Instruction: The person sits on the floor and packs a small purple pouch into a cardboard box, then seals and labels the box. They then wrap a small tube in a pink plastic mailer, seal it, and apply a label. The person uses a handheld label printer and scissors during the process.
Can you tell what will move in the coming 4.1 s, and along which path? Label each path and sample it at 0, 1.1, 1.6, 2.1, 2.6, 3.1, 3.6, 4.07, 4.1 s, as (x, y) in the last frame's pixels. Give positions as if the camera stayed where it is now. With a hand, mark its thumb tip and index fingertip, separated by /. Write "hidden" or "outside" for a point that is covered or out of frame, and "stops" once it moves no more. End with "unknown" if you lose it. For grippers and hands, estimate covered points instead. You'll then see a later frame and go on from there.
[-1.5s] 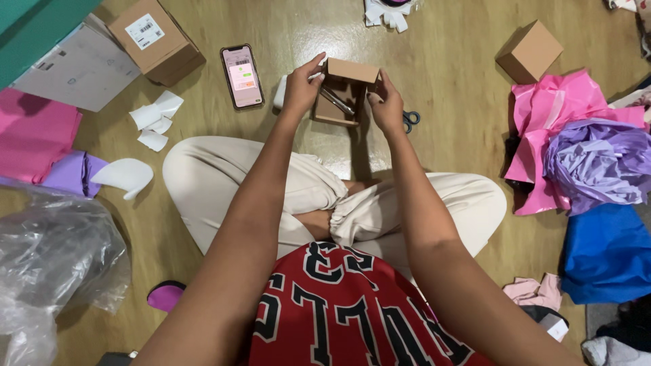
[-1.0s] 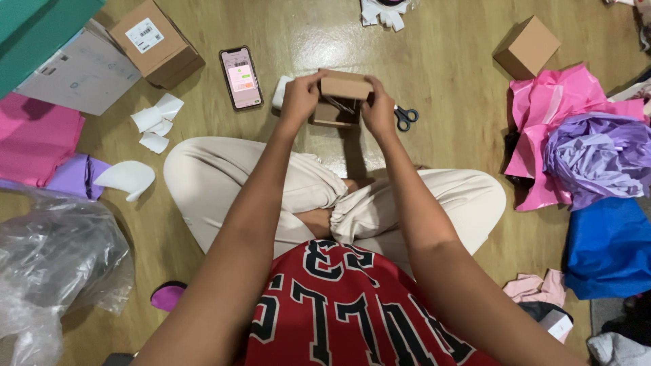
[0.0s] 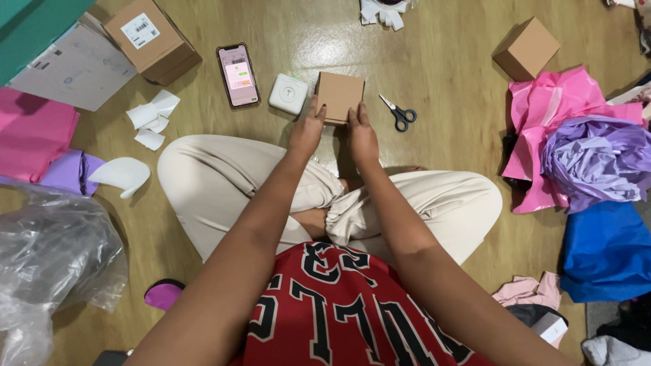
small cardboard box (first look-alike): (340, 98) (318, 100) stops
left hand: (318, 123)/(324, 106) (261, 81)/(246, 65) (260, 82)/(240, 62) (264, 104)/(240, 84) (270, 132)/(253, 97) (266, 129)/(250, 96) (264, 125)/(242, 92) (306, 103)/(278, 71) (307, 104)/(277, 72)

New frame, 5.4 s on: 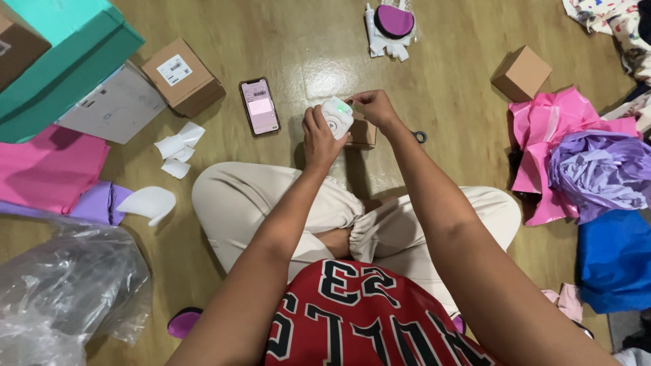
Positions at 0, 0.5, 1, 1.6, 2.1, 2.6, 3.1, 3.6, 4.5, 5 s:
white mini label printer: (337, 118) (337, 119) (338, 120) (339, 121) (339, 120) (340, 122) (340, 120) (331, 117) (307, 122) (300, 126)
printed shipping label: hidden (343, 105) (344, 104) (346, 105) (346, 105) (347, 104) (350, 102) (357, 106) (372, 113) (363, 109)
left hand: (347, 136)/(318, 105) (348, 136)/(320, 106) (348, 135)/(321, 104) (348, 136)/(321, 106) (348, 137)/(320, 108) (348, 138)/(321, 108) (348, 136)/(322, 107) (342, 136)/(319, 103) (320, 133)/(292, 114) (342, 113)/(344, 105)
right hand: (351, 102)/(346, 103) (352, 104)/(350, 104) (354, 100)/(352, 101) (355, 99)/(355, 101) (355, 98)/(355, 100) (359, 97)/(358, 98) (349, 92)/(348, 91) (341, 101)/(340, 103) (380, 101)/(375, 96) (368, 97)/(365, 94)

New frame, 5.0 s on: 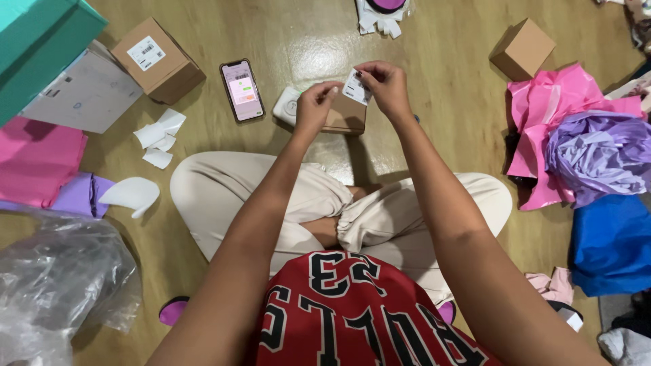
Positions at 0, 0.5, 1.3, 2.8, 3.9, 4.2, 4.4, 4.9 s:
printed shipping label: (357, 87) (359, 88) (355, 87) (346, 98) stops
left hand: (335, 92)/(337, 83) (344, 97)/(344, 95) stops
right hand: (362, 74)/(358, 71) (363, 77)/(360, 72) (362, 76)/(364, 59) (354, 99)/(353, 96) stops

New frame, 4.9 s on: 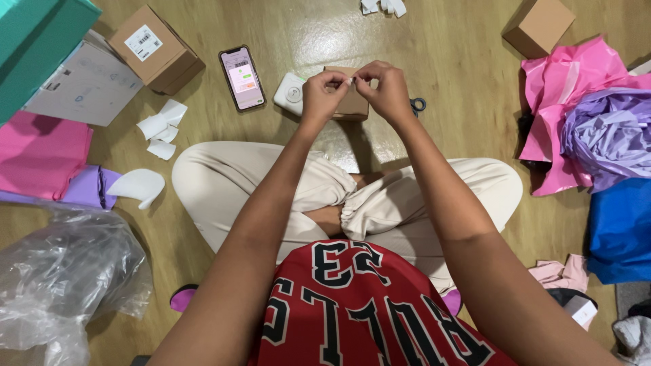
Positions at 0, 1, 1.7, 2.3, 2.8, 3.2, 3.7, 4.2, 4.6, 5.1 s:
small cardboard box (first look-alike): (349, 98) (349, 98) (349, 98) (349, 98) (349, 98) (349, 98) (349, 98) (349, 98) (348, 90) (340, 72)
printed shipping label: (351, 80) (351, 62) (263, 92) (336, 98) (351, 91) (346, 96) (348, 95) (346, 93) (349, 89) (339, 72)
white label backing paper: hidden (235, 83) (153, 132) stops
left hand: (347, 81)/(346, 80) (223, 81)/(221, 81) (206, 99)/(217, 107) (330, 98)/(335, 96) (333, 112)/(320, 83) (351, 121)/(346, 93) (341, 114)/(339, 88) (342, 110)/(331, 87) (346, 118)/(320, 83) (322, 97)/(310, 71)
right hand: (358, 80)/(358, 78) (369, 58)/(368, 61) (271, 91)/(277, 90) (350, 96)/(347, 93) (364, 92)/(365, 90) (359, 95)/(361, 93) (343, 112)/(346, 93) (348, 110)/(365, 91) (357, 109)/(367, 90) (350, 97)/(370, 68)

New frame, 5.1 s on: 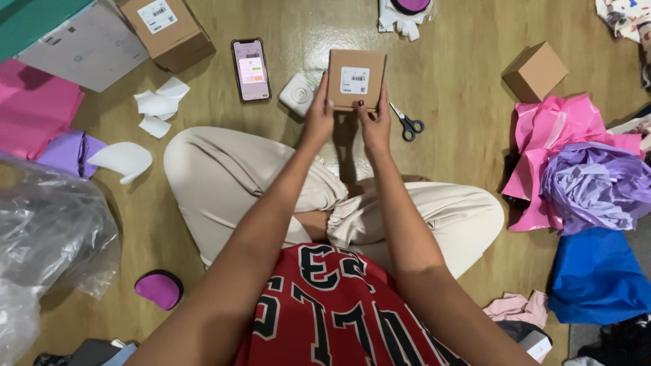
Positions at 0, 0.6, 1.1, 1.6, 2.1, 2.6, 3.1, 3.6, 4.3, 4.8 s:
small cardboard box (first look-alike): (356, 79) (352, 66) (246, 14) (186, 19) (183, 1) stops
printed shipping label: (354, 80) (351, 66) (248, 12) (186, 18) outside stops
small cardboard box (second look-alike): (535, 71) (535, 71) (535, 71) (535, 71) (535, 71) (535, 71) (563, 92) (469, 58) (371, 70) (394, 76)
pink plastic mailer: (555, 120) (555, 120) (555, 120) (555, 120) (555, 120) (555, 120) (589, 143) (536, 94) (458, 76) (567, 70)
left hand: (332, 101)/(325, 75) (325, 89)/(323, 66) (239, 51)/(221, 21) (195, 54)/(168, 31) (272, 33)/outside (482, 102)/(491, 83) (502, 108)/(518, 85) (421, 88)/(425, 71) (369, 100)/(337, 70) (393, 112)/(358, 77)
right hand: (359, 106)/(382, 83) (372, 86)/(382, 66) (282, 31)/(284, 16) (217, 36)/(219, 10) (348, 42)/(355, 20) (523, 117)/(533, 107) (541, 131)/(555, 117) (470, 85)/(477, 73) (404, 109)/(410, 92) (528, 101)/(532, 95)

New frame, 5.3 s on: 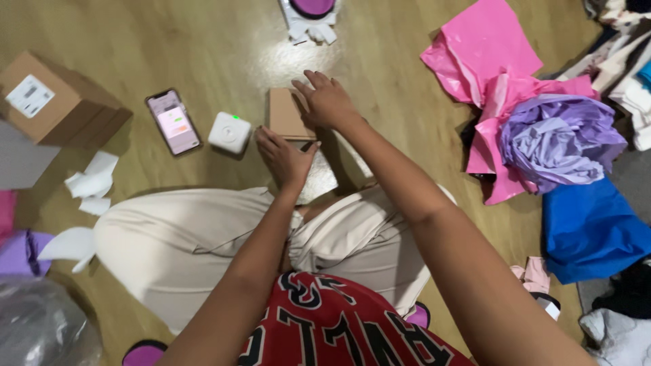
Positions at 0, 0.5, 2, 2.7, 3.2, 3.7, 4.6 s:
purple pouch with black trim: (312, 5) (312, 5) (312, 5) (308, 8) (315, 55) (296, 46) (242, 38)
bunch of white paper scraps: (313, 33) (313, 33) (313, 33) (313, 33) (313, 33) (313, 33) outside
left hand: (316, 144)/(262, 127) (315, 141)/(261, 130) (322, 142)/(265, 130) (271, 133)/(239, 108) (265, 131)/(240, 109) (272, 34)/(280, 28) (267, 65)/(259, 49)
right hand: (311, 113)/(300, 80) (304, 132)/(295, 88) (315, 83)/(311, 89) (321, 40)/outside (330, 66)/(327, 56) (309, 32)/(310, 30) outside

